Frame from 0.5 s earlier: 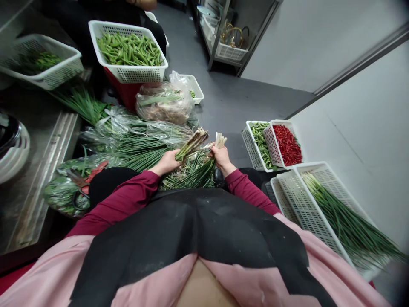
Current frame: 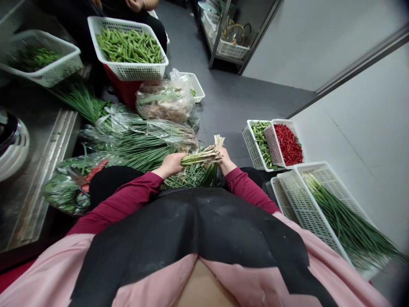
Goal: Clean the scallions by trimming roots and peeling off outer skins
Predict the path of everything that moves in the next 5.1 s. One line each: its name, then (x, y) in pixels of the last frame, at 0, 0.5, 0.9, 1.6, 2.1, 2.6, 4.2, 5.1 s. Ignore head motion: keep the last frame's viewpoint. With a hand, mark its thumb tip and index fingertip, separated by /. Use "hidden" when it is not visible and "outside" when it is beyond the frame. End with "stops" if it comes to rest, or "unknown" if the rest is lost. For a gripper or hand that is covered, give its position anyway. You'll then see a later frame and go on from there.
bunch of unpeeled scallions: (190, 159) (171, 148) (180, 152) (185, 154) (183, 153) (186, 153) (173, 149) (184, 155)
thick bunch of peeled scallions: (214, 164) (214, 166) (207, 164) (199, 166) (201, 168) (199, 167) (224, 158) hidden
left hand: (184, 165)/(185, 163) (182, 154)/(180, 154) (188, 160)/(188, 157) (192, 162)/(193, 159) (192, 162)/(195, 154) (193, 162)/(193, 156) (181, 161)/(178, 157) (189, 164)/(193, 161)

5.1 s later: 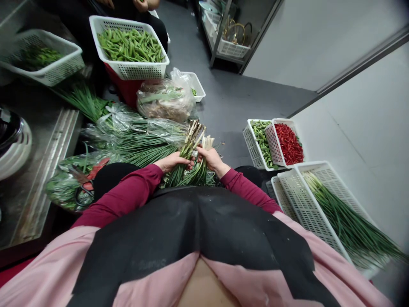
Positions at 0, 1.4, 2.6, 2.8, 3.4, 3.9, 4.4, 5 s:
bunch of unpeeled scallions: (185, 153) (183, 150) (170, 145) (172, 145) (182, 153) (181, 150) (186, 152) (185, 151)
thick bunch of peeled scallions: hidden (200, 165) (213, 162) (215, 162) (205, 162) (203, 164) stops
left hand: (190, 162)/(194, 160) (193, 157)/(193, 152) (182, 154)/(178, 151) (183, 154)/(181, 151) (187, 162)/(194, 158) (188, 159)/(191, 156) (195, 161)/(196, 155) (193, 159)/(195, 154)

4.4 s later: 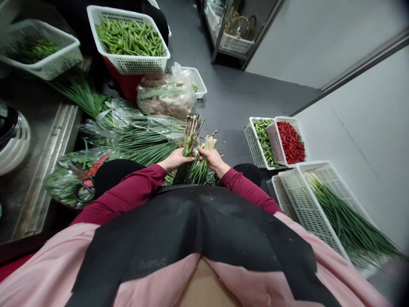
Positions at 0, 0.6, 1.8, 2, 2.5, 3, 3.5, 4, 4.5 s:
bunch of unpeeled scallions: (187, 150) (186, 149) (177, 147) (175, 145) (182, 150) (177, 148) (174, 146) (176, 147) (169, 144)
thick bunch of peeled scallions: (204, 162) (201, 164) (231, 154) (216, 162) (205, 161) (214, 162) (224, 163) stops
left hand: (196, 159)/(196, 153) (194, 158)/(195, 152) (185, 159)/(183, 157) (183, 156)/(180, 155) (188, 161)/(188, 159) (185, 160)/(183, 157) (181, 157)/(177, 156) (181, 161)/(178, 160) (178, 154)/(175, 154)
right hand: (197, 148)/(200, 150) (193, 155)/(195, 153) (227, 139)/(229, 136) (210, 154)/(210, 151) (196, 154)/(199, 154) unknown

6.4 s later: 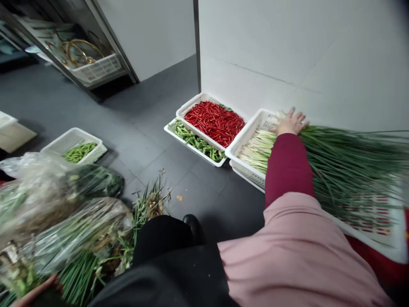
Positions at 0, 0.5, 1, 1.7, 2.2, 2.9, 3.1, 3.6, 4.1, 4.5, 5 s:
bunch of unpeeled scallions: hidden (66, 278) outside outside outside outside outside outside outside outside outside
thick bunch of peeled scallions: (326, 141) (318, 158) hidden hidden hidden hidden hidden hidden hidden hidden hidden
thin bunch of peeled scallions: hidden hidden hidden outside outside outside (33, 299) (37, 302) (15, 295) outside outside
right hand: (279, 120)/(294, 111) (164, 177)/(161, 175) outside outside/(31, 295) outside outside outside (69, 241)/(72, 242) (45, 259)/(53, 255) outside outside

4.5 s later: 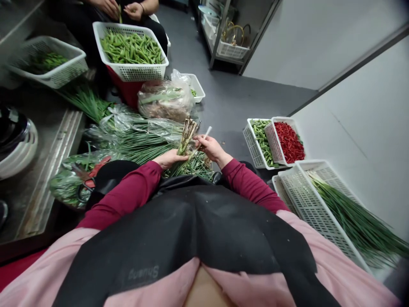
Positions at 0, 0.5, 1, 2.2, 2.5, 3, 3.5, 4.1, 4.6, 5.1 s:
bunch of unpeeled scallions: (182, 148) (184, 149) (186, 151) (168, 144) (176, 147) (174, 146) (177, 148) (169, 143) (172, 144) (165, 143)
thin bunch of peeled scallions: (201, 143) (203, 153) (203, 155) (221, 156) (225, 150) (219, 153) (211, 155) (222, 155) (216, 153) (213, 161)
left hand: (189, 158)/(189, 157) (192, 159)/(191, 156) (193, 159)/(190, 158) (178, 151)/(175, 152) (183, 156)/(179, 154) (183, 155)/(179, 153) (185, 156)/(182, 154) (180, 150)/(176, 151) (183, 150)/(180, 151) (176, 145)/(175, 148)
right hand: (198, 139)/(196, 140) (191, 150)/(193, 151) (189, 151)/(193, 152) (215, 149)/(217, 146) (213, 141)/(211, 141) (214, 141)/(214, 146) (201, 151)/(201, 152) (220, 149)/(221, 152) (209, 145)/(209, 145) (206, 152)/(207, 154)

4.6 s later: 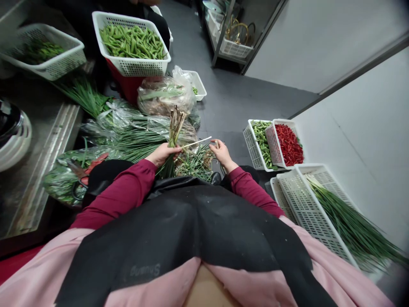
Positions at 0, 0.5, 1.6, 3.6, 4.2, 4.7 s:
bunch of unpeeled scallions: (172, 143) (164, 142) (187, 148) (182, 149) (179, 146) (184, 148)
thin bunch of peeled scallions: (216, 153) (213, 161) (200, 155) hidden (202, 155) (202, 156)
left hand: (183, 150)/(180, 151) (176, 145)/(175, 147) (195, 159)/(194, 156) (188, 159)/(187, 156) (190, 154)/(184, 151) (194, 156)/(190, 155)
right hand: (209, 145)/(210, 145) (206, 152)/(207, 154) (189, 150)/(192, 150) unknown

